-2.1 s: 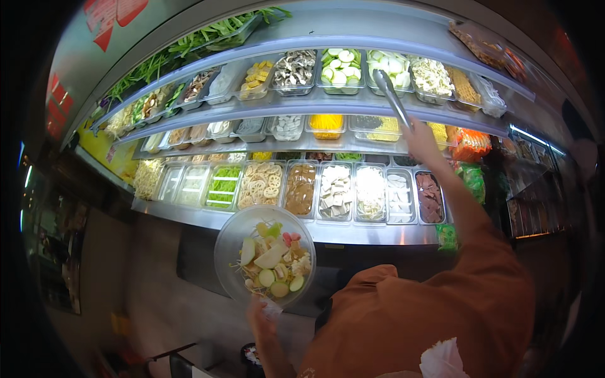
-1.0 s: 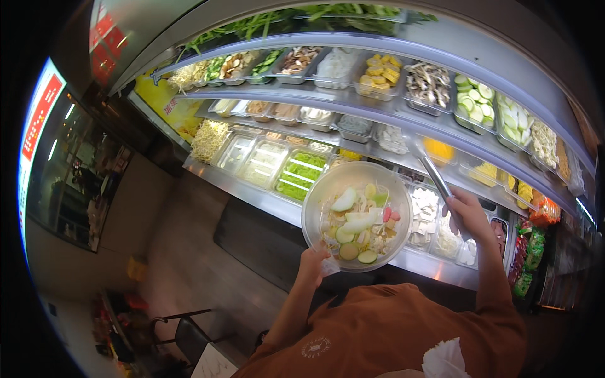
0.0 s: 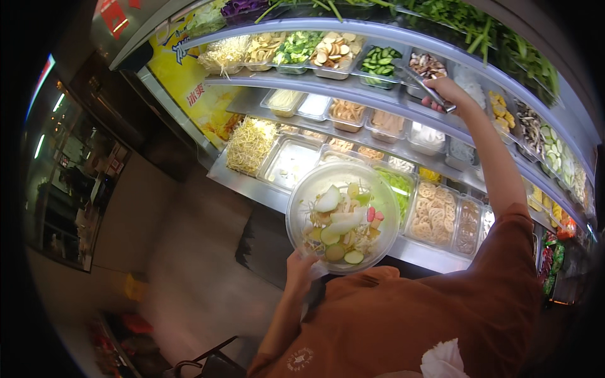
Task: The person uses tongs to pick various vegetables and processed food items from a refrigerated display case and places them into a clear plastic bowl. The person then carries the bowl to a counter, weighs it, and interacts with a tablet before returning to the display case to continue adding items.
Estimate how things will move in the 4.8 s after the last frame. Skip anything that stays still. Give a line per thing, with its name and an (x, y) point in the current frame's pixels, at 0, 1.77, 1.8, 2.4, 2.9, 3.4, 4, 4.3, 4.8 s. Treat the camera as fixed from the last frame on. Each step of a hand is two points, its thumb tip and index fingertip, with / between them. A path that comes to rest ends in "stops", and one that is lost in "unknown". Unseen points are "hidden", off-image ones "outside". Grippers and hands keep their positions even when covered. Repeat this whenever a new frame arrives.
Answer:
clear plastic bowl: (343, 217) (256, 117) (257, 117) (256, 117) (249, 117) (239, 112) (216, 112) (220, 106) (227, 104)
metal tongs: (425, 88) (305, 55) (302, 57) (308, 45) (305, 48) (268, 53) (240, 56) (228, 79) (244, 82)
white paper receipt: (319, 269) (228, 150) (229, 150) (228, 150) (222, 149) (215, 145) (195, 140) (199, 135) (205, 131)
pale gourd slice: (328, 199) (251, 105) (252, 105) (252, 105) (245, 105) (234, 101) (213, 103) (217, 97) (224, 95)
green cucumber slices: hidden (253, 141) (254, 141) (254, 141) (247, 140) (239, 136) (213, 134) (217, 127) (226, 125)
round mushroom slice: hidden hidden hidden hidden hidden (238, 126) (213, 126) (217, 120) (226, 117)
broccoli floret: hidden hidden hidden hidden hidden hidden hidden (212, 76) (222, 113)
left hand: (315, 256)/(315, 244) (232, 137)/(237, 134) (232, 136)/(237, 133) (231, 137)/(236, 134) (225, 136)/(230, 133) (217, 133)/(221, 130) (197, 131)/(201, 129) (202, 124)/(206, 122) (207, 121)/(211, 120)
right hand: (425, 81)/(424, 91) (313, 53)/(315, 62) (310, 58)/(312, 68) (311, 42)/(313, 49) (305, 42)/(306, 51) (269, 55)/(273, 61) (238, 62)/(243, 62) (227, 88)/(233, 84) (245, 91)/(251, 88)

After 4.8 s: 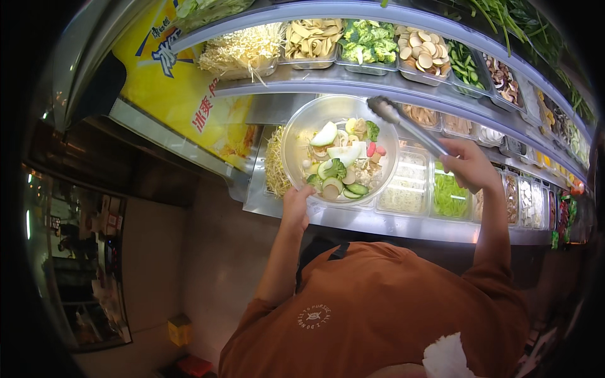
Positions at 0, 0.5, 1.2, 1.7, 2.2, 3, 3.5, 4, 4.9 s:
clear plastic bowl: (340, 151) (292, 143) (269, 158) (278, 162) (273, 153) (262, 152) (245, 162) (234, 163) (211, 152)
metal tongs: (416, 132) (327, 156) (319, 79) outside outside (266, 69) (191, 35) (187, 27) (181, 38)
white paper receipt: (315, 205) (269, 196) (252, 206) (259, 208) (254, 200) (244, 199) (233, 210) (224, 210) (202, 197)
pale gourd slice: (324, 134) (278, 127) (255, 144) (267, 147) (261, 139) (249, 135) (232, 147) (220, 148) (197, 141)
green cucumber slices: (356, 190) (306, 182) (280, 196) (286, 202) (282, 193) (272, 192) (259, 204) (249, 204) (230, 187)
round mushroom slice: (349, 177) (299, 169) (274, 183) (283, 188) (277, 180) (268, 180) hidden hidden hidden
broccoli floret: (372, 130) (322, 123) (291, 140) (300, 149) (295, 140) (284, 136) (262, 148) (250, 148) (225, 132)
broccoli floret: (336, 169) (282, 141) (273, 53) hidden hidden hidden hidden hidden hidden
purple cabbage pieces: hidden hidden hidden hidden hidden (269, 160) (254, 174) (244, 174) (221, 158)
pale green cabbage leaves: hidden hidden hidden hidden hidden hidden hidden (162, 35) (231, 164)
left hand: (313, 189)/(313, 181) (266, 180)/(270, 170) (248, 191)/(251, 182) (258, 192)/(263, 183) (253, 186)/(258, 177) (242, 183)/(247, 176) (229, 196)/(234, 188) (220, 195)/(225, 187) (197, 183)/(201, 181)
right hand: (442, 160)/(433, 146) (357, 173)/(347, 164) (340, 111)/(345, 90) (293, 10)/outside outside (277, 95)/(293, 81) (200, 39)/(217, 38) (198, 27)/(212, 27) (183, 34)/(195, 39)

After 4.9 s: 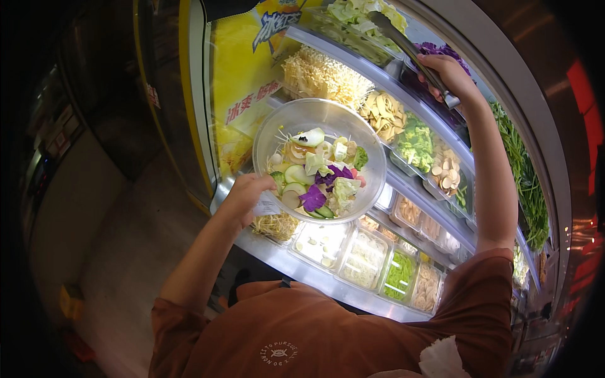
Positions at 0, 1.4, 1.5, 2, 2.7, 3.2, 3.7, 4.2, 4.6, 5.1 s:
clear plastic bowl: (320, 162) (315, 166) (310, 168) (328, 149) (309, 204) (297, 173) (284, 187) (290, 224) (291, 252) (283, 259)
metal tongs: (413, 55) (426, 68) (435, 86) (423, 164) (374, 127) (387, 142) (380, 197) (377, 242) (389, 221) (384, 153)
white paper receipt: (267, 203) (260, 207) (256, 210) (284, 193) (256, 233) (257, 216) (251, 232) (271, 276) (279, 305) (274, 317)
pale gourd slice: (308, 138) (304, 140) (299, 142) (321, 122) (301, 181) (287, 150) (272, 167) (275, 200) (274, 230) (262, 237)
green cucumber slices: (323, 212) (318, 217) (314, 219) (334, 196) (308, 248) (303, 217) (293, 228) (295, 257) (300, 284) (296, 292)
broccoli floret: (360, 158) (357, 163) (350, 166) (365, 144) (338, 207) (330, 172) (316, 182) (309, 201) (307, 227) (300, 231)
purple cabbage pieces: (331, 177) (326, 183) (318, 186) (329, 176) (304, 233) (296, 204) (278, 223) (281, 250) (287, 282) (281, 291)
pale green cabbage leaves: (342, 190) (337, 199) (331, 203) (350, 179) (323, 233) (316, 200) hidden hidden hidden hidden
pale green cabbage leaves: hidden (309, 159) (303, 162) (324, 147) (306, 205) (294, 175) (279, 190) (277, 219) (278, 249) (268, 258)
bunch of enoki mushrooms: hidden hidden hidden hidden hidden (346, 91) (306, 193) (299, 218) (299, 247) (292, 251)
left hand: (273, 184)/(275, 183) (268, 184)/(270, 186) (264, 187)/(267, 189) (285, 175)/(288, 170) (271, 226)/(273, 217) (260, 200)/(263, 195) (252, 215)/(252, 213) (268, 258)/(269, 257) (274, 293)/(270, 287) (267, 304)/(266, 302)
right hand: (422, 56)/(423, 72) (436, 80)/(436, 92) (453, 102)/(446, 109) (441, 182)/(428, 178) (384, 152)/(383, 149) (398, 157)/(388, 152) (395, 215)/(384, 210) (382, 252)/(376, 253) (394, 237)/(390, 228) (389, 184)/(396, 164)

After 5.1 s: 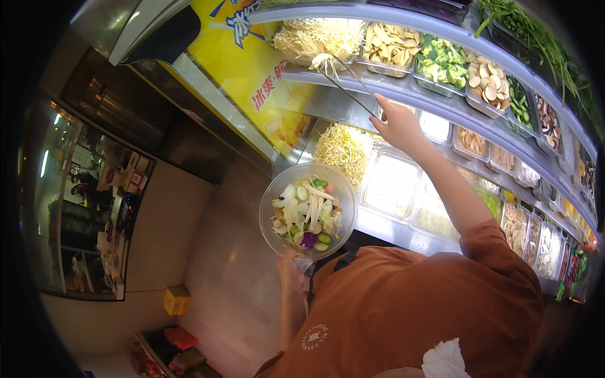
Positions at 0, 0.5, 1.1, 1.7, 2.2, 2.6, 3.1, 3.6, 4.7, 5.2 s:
clear plastic bowl: (308, 212) (299, 195) (271, 217) (163, 246) (175, 225) (202, 192) (200, 213) (148, 227) (117, 195) (117, 195)
metal tongs: (355, 91) (370, 124) (330, 192) (189, 251) (198, 199) (286, 57) (278, 178) (165, 208) (134, 175) (127, 190)
white paper receipt: (302, 264) (293, 244) (281, 262) (194, 272) (197, 258) (217, 238) (218, 249) (176, 251) (138, 207) (153, 230)
pale gourd slice: (285, 196) (280, 171) (262, 202) (173, 230) (183, 212) (204, 185) (176, 207) (156, 225) hidden hidden
green cucumber slices: (323, 241) (316, 224) (300, 244) (198, 259) (206, 246) (229, 222) (229, 234) (178, 236) hidden hidden
broccoli floret: (320, 184) (319, 164) (292, 187) (188, 222) (201, 206) (227, 177) (221, 196) (165, 210) hidden hidden
purple cabbage pieces: (308, 240) (295, 225) (274, 246) (167, 264) (175, 247) (200, 218) (202, 233) (153, 241) (120, 198) (120, 198)
pale green cabbage leaves: (294, 213) (288, 192) (266, 220) (180, 243) (187, 227) (207, 200) (208, 220) (163, 233) hidden hidden
bunch of enoki mushrooms: (316, 203) (308, 187) (275, 218) (163, 247) (176, 225) (205, 191) (201, 210) (148, 224) (117, 192) (117, 192)
bunch of enoki mushrooms: (323, 62) (310, 91) (286, 202) (203, 229) (226, 136) (322, 32) hidden hidden hidden hidden
left hand: (295, 252)/(296, 251) (286, 230)/(288, 229) (272, 253)/(273, 249) (187, 266)/(186, 257) (190, 250)/(191, 244) (209, 229)/(211, 227) (210, 244)/(214, 238) (170, 248)/(172, 246) (133, 210)/(135, 208) (152, 228)/(152, 223)
right hand: (374, 119)/(377, 96) (389, 141)/(381, 133) (352, 212)/(344, 201) (190, 254)/(194, 255) (201, 211)/(204, 210) (290, 54)/(289, 66) (292, 209)/(282, 207) (170, 213)/(172, 217) (137, 177)/(138, 180) (129, 192)/(130, 194)

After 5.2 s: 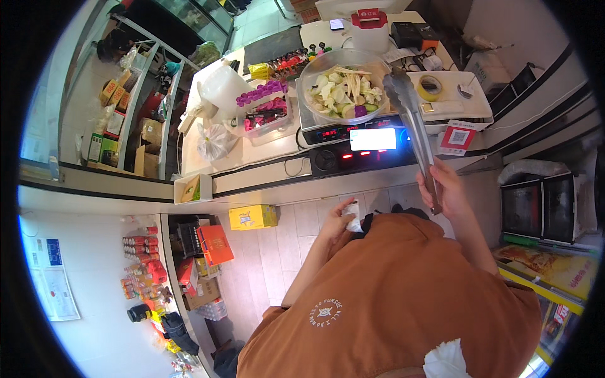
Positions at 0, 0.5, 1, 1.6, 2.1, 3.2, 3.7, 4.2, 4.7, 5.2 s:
clear plastic bowl: (346, 88) (346, 88) (347, 76) (501, 199) (530, 284) (542, 147) (503, 34) (505, 36) (491, 19) outside
metal tongs: (418, 140) (422, 154) (441, 198) (502, 238) (499, 316) (515, 220) (520, 105) (534, 79) (520, 47) (459, 2)
white paper receipt: (352, 216) (336, 174) (343, 124) (422, 216) (539, 251) (559, 114) (502, 14) (483, 0) outside outside
pale gourd slice: hidden hidden hidden (472, 140) (528, 262) (533, 166) (512, 66) (510, 51) (489, 29) (426, 3)
green cucumber slices: hidden hidden hidden (458, 217) (483, 291) (489, 175) (478, 78) (501, 71) (498, 50) (444, 19)
purple cabbage pieces: (359, 111) (359, 111) (361, 99) (476, 227) (502, 289) (513, 144) (479, 41) (494, 51) (490, 34) (432, 16)
pale green cabbage leaves: hidden hidden hidden (459, 164) (511, 266) hidden hidden (503, 56) (488, 35) (428, 10)
bunch of enoki mushrooms: (353, 83) (353, 83) (356, 74) (511, 205) (525, 303) (544, 165) (509, 42) (515, 44) (502, 24) outside
left hand: (355, 216)/(356, 200) (338, 170)/(340, 152) (347, 104)/(352, 110) (421, 191)/(426, 193) (510, 242)/(533, 224) (537, 124)/(552, 129) (490, 31)/(496, 31) (482, 15)/(485, 9) outside outside
right hand: (434, 166)/(425, 165) (431, 180)/(422, 180) (436, 225)/(430, 219) (486, 243)/(484, 240) (490, 311)/(493, 306) (507, 205)/(507, 209) (500, 92)/(505, 101) (521, 74)/(525, 81) (514, 47)/(515, 51) (457, 5)/(459, 9)

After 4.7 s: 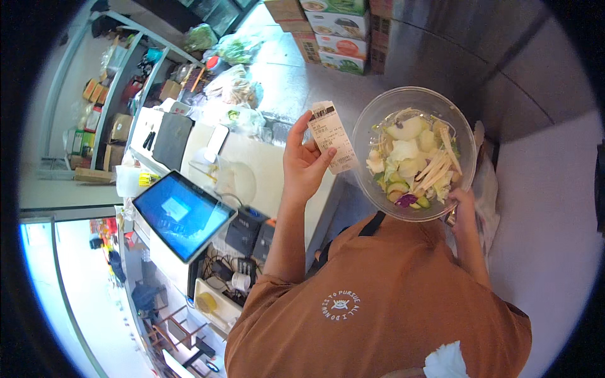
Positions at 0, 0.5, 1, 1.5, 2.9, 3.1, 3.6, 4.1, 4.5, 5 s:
clear plastic bowl: (413, 154) (291, 170) (251, 116) (219, 119) (206, 126) (207, 125) (204, 139) (204, 137) (208, 144) (209, 84)
metal tongs: (468, 172) (338, 165) (270, 73) (221, 79) (200, 87) (202, 86) (194, 100) (192, 99) (206, 105) (218, 53)
white paper receipt: (332, 138) (187, 210) (190, 189) (223, 222) (199, 223) (199, 223) (199, 223) (199, 223) hidden hidden
small dark blue clip: hidden hidden hidden hidden hidden (180, 224) (189, 186) (202, 181) (198, 183) (185, 116)
pale gourd slice: (406, 129) (276, 147) (233, 134) (206, 127) (197, 134) (198, 134) (196, 152) (196, 150) (198, 155) (195, 95)
green cucumber slices: (422, 201) (316, 214) hidden hidden hidden hidden hidden hidden hidden hidden
purple cabbage pieces: (406, 200) (304, 216) (276, 142) (241, 124) (225, 125) (226, 125) (224, 131) (225, 128) (225, 143) (225, 79)
pale green cabbage leaves: (404, 153) (284, 171) (247, 123) (218, 127) (207, 132) (209, 133) (207, 147) (208, 144) (208, 154) (205, 93)
bunch of enoki mushrooms: (439, 165) (314, 172) (262, 103) (223, 102) (207, 109) (208, 110) (204, 123) (204, 120) (209, 129) (215, 73)
left hand: (337, 142)/(311, 105) (214, 203)/(197, 185) (211, 191)/(204, 190) (237, 227)/(234, 231) (193, 218)/(194, 224) (182, 216)/(185, 222) (189, 186)/(193, 188) (233, 204)/(230, 220) (218, 204)/(212, 217) (209, 105)/(207, 113)
right hand: (455, 188)/(455, 178) (334, 191)/(340, 173) (279, 103)/(282, 99) (232, 87)/(232, 87) (209, 94)/(211, 94) (209, 94)/(212, 94) (204, 103)/(205, 104) (204, 101)/(205, 102) (212, 106)/(213, 106) (222, 59)/(226, 61)

